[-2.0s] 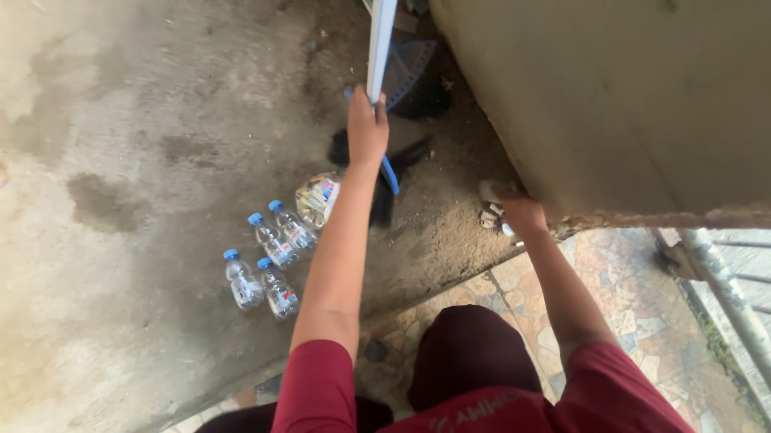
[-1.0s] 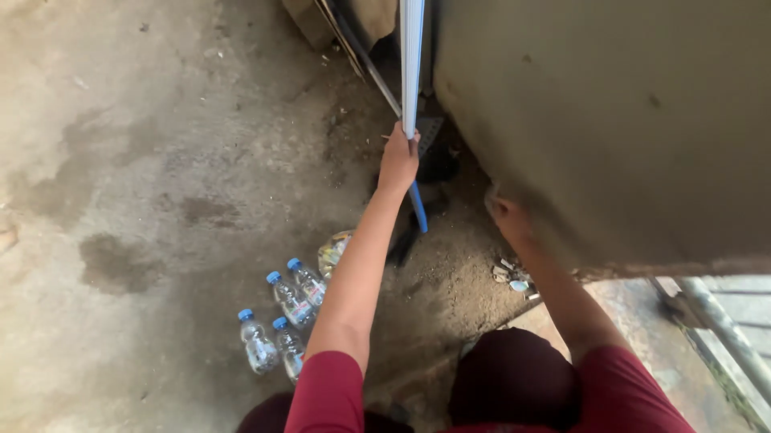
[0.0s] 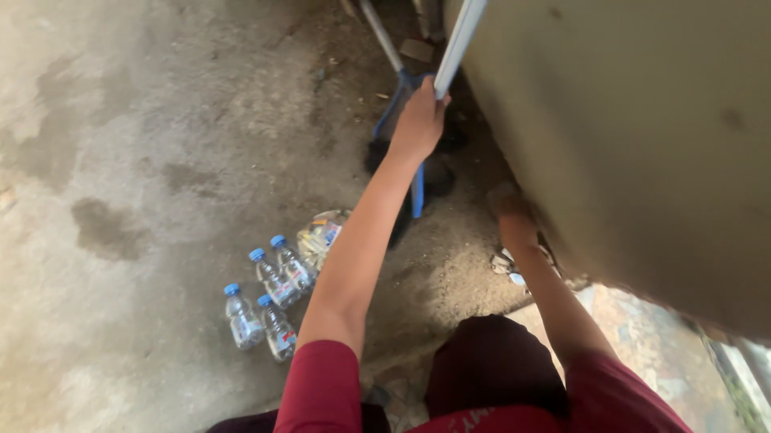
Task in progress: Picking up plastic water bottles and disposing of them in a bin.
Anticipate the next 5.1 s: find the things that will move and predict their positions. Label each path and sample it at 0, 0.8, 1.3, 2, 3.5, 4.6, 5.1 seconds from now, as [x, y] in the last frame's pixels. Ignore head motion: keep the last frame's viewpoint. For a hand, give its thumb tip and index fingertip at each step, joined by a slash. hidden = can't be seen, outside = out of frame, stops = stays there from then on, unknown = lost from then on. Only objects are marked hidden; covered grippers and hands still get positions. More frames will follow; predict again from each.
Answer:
blue broom with white handle and black bristles: [420, 162] [444, 128] [441, 143] stops
small crumpled clear plastic scrap: [502, 196] [525, 233] [560, 246] [564, 278] [539, 244] [533, 257] [511, 243]
pile of cigarette butts and scraps: [506, 265] [506, 265] [506, 265] [506, 265] [505, 262] [502, 269] [483, 280]
left hand: [445, 97]/[440, 87] [467, 194]/[449, 136] [491, 339]/[506, 296] [488, 381]/[494, 355] [477, 371]/[489, 359] [497, 373]/[501, 357] [474, 342]/[477, 333]
right hand: [504, 212]/[500, 193] [528, 254]/[519, 247] [568, 274]/[556, 256] [552, 298]/[558, 284] [543, 262]/[545, 259] [524, 283]/[527, 268] [504, 282]/[505, 267]

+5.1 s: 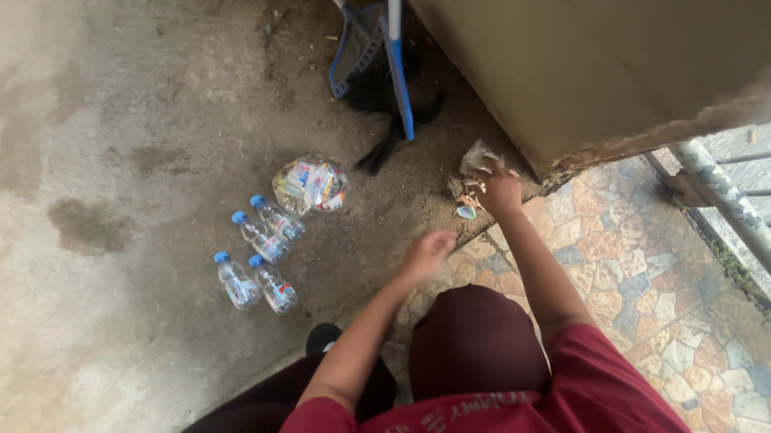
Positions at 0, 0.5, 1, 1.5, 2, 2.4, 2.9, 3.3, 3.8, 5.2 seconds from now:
clear plastic bag of colorful wrappers: [311, 185] [311, 185] [285, 200] [336, 211] [384, 219] [393, 210] [393, 208] [385, 213] [388, 213] [386, 220]
left hand: [453, 244]/[456, 238] [380, 218]/[378, 213] [297, 239]/[294, 234] [306, 235]/[304, 231] [374, 234]/[369, 231] [386, 227]/[376, 223] [380, 221]/[373, 221] [376, 225]/[370, 223] [381, 222]/[375, 216] [380, 226]/[377, 222]
right hand: [474, 185]/[472, 170] [442, 180]/[442, 165] [281, 214]/[281, 201] [319, 219]/[319, 209] [380, 232]/[373, 226] [385, 221]/[382, 212] [416, 192]/[415, 186] [383, 226]/[379, 223] stops

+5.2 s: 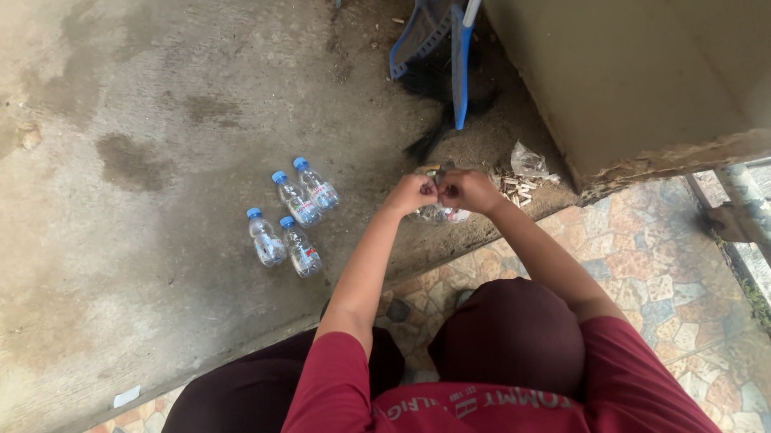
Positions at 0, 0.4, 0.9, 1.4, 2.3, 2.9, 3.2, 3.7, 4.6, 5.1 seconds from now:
clear plastic bag of colorful wrappers: [438, 198] [440, 196] [450, 195] [441, 190] [442, 193] [442, 190] [441, 189] [441, 190] [444, 193] [447, 177]
left hand: [437, 200]/[435, 195] [442, 198]/[439, 194] [447, 192]/[439, 182] [449, 197]/[443, 189] [444, 199]/[439, 187] [446, 196]/[440, 187] [443, 194]/[441, 187] [446, 194]/[440, 190] [436, 184]/[440, 171] [416, 162]/[416, 160]
right hand: [440, 199]/[442, 194] [445, 199]/[445, 188] [451, 183]/[451, 181] [453, 188]/[454, 189] [449, 192]/[453, 184] [450, 191]/[456, 183] [448, 190]/[453, 184] [450, 187]/[455, 182] [448, 195]/[457, 189] [478, 171]/[482, 171]

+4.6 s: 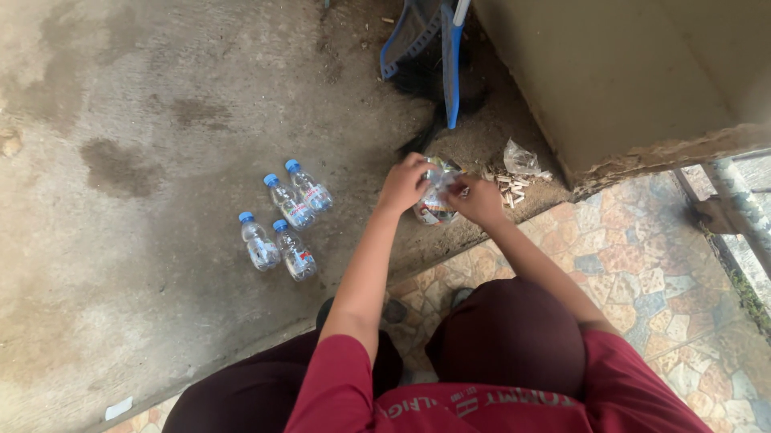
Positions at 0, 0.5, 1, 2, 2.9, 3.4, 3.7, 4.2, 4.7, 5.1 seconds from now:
clear plastic bag of colorful wrappers: [438, 191] [441, 175] [446, 170] [433, 158] [416, 160] [418, 159] [419, 159] [418, 159] [425, 160] [457, 154]
small crumpled clear plastic scrap: [520, 159] [520, 159] [520, 159] [537, 159] [495, 164] [499, 165] [498, 170] [499, 178] [503, 187] [519, 178]
pile of cigarette butts and scraps: [510, 186] [510, 186] [510, 186] [510, 186] [497, 174] [502, 179] [504, 179] [504, 181] [509, 187] [523, 186]
left hand: [430, 182]/[434, 169] [410, 161]/[409, 159] [431, 176]/[429, 169] [410, 150]/[408, 151] [399, 160]/[400, 160] [402, 159]/[403, 159] [403, 158]/[403, 158] [401, 159]/[401, 157] [408, 155]/[411, 144] [442, 143]/[445, 131]
right hand: [443, 193]/[451, 187] [472, 169]/[475, 169] [470, 171]/[467, 160] [532, 172]/[532, 160] [483, 178]/[481, 163] [500, 186]/[488, 178] [497, 208]/[486, 175] [500, 200]/[488, 187] [502, 193]/[492, 188] [525, 172]/[523, 171]

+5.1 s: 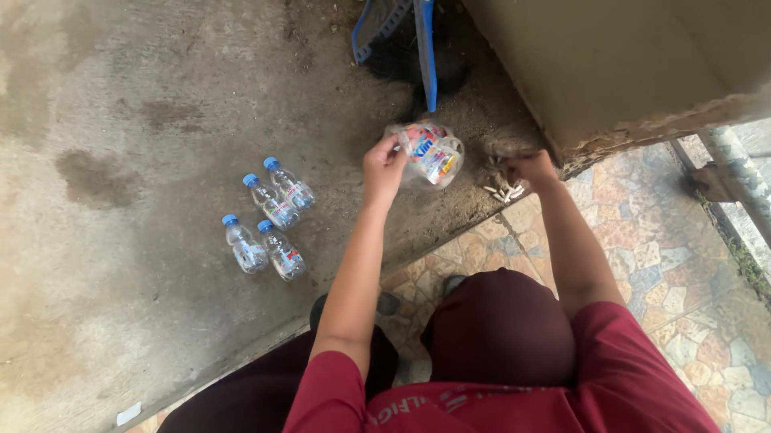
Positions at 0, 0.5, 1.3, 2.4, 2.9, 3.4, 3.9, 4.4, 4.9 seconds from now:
clear plastic bag of colorful wrappers: [429, 154] [436, 154] [419, 157] [417, 159] [422, 160] [421, 160] [422, 158] [405, 157] [400, 157]
small crumpled clear plastic scrap: [504, 167] [508, 99] hidden [415, 144] [408, 136] [426, 135] [480, 98] [458, 164] [527, 169]
pile of cigarette butts and scraps: [504, 182] [488, 192] stops
left hand: [411, 143]/[414, 131] [412, 142]/[413, 146] [388, 147]/[394, 144] [413, 156]/[403, 149] [407, 153]/[392, 151] [399, 154]/[390, 160] [410, 162]/[398, 163] [377, 143]/[390, 145] [368, 148]/[381, 150]
right hand: [509, 161]/[507, 159] [517, 106]/[514, 105] [405, 167]/[393, 149] [410, 160]/[407, 152] [419, 148]/[420, 140] [430, 138]/[425, 132] [495, 106]/[489, 92] [472, 168]/[450, 168] [535, 184]/[527, 175]

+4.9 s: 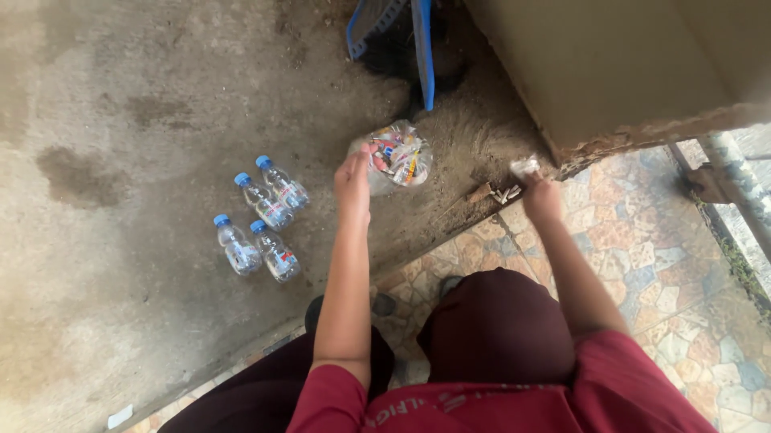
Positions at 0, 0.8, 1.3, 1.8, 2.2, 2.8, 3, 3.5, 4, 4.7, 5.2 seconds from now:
small crumpled clear plastic scrap: [524, 167] [474, 171] [474, 178] [480, 178] [475, 191] [472, 195] [472, 196] [476, 198] [477, 199] [488, 198] [516, 170]
pile of cigarette butts and scraps: [501, 194] [479, 197] [480, 201] [480, 201] [475, 202] [474, 204] [474, 205] hidden hidden hidden hidden
left hand: [364, 148]/[377, 149] [371, 154]/[379, 153] [369, 154]/[378, 160] [374, 152]/[380, 162] [373, 151]/[380, 166] [372, 153]/[382, 155] [370, 154]/[382, 155] [369, 155]/[381, 157] [367, 155]/[377, 157] stops
right hand: [532, 182]/[524, 173] [495, 175]/[474, 166] [473, 191]/[457, 185] [497, 189]/[478, 178] [476, 211]/[465, 194] [459, 219]/[466, 205] [468, 212]/[471, 208] [477, 214]/[471, 202] [470, 216]/[472, 205] [489, 208]/[484, 204] [507, 159]/[507, 156]

